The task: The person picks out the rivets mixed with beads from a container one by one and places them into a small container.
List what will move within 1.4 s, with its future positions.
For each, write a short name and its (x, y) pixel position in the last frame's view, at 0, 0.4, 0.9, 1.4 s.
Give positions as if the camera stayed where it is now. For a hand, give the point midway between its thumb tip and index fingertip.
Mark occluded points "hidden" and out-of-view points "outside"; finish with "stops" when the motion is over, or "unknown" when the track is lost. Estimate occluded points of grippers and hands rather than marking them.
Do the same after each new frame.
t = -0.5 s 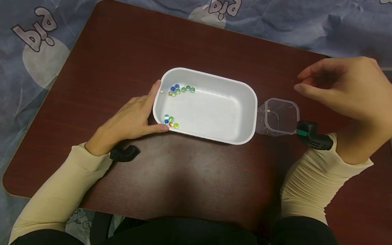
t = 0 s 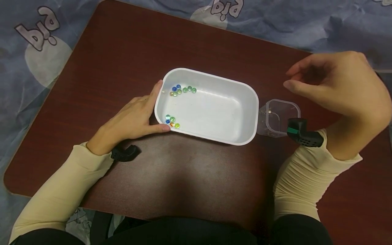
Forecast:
right hand: (295, 81) (283, 79) (261, 80) (237, 81)

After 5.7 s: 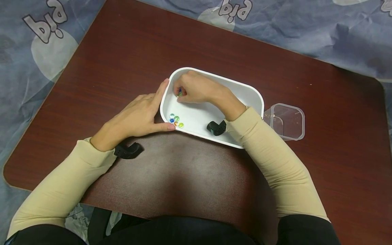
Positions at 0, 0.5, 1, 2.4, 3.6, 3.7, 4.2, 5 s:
small gold rivet: (176, 96) (177, 96) (182, 96) (197, 91) (223, 89) (226, 89) (240, 88) (267, 85)
right hand: (182, 98) (182, 98) (189, 95) (205, 93) (232, 90) (234, 90) (247, 89) (274, 87)

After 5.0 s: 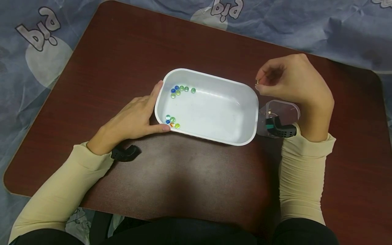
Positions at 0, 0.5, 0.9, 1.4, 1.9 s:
small gold rivet: (258, 82) (270, 82) (283, 81) (301, 81) (317, 82)
right hand: (265, 84) (278, 85) (289, 85) (308, 85) (323, 85)

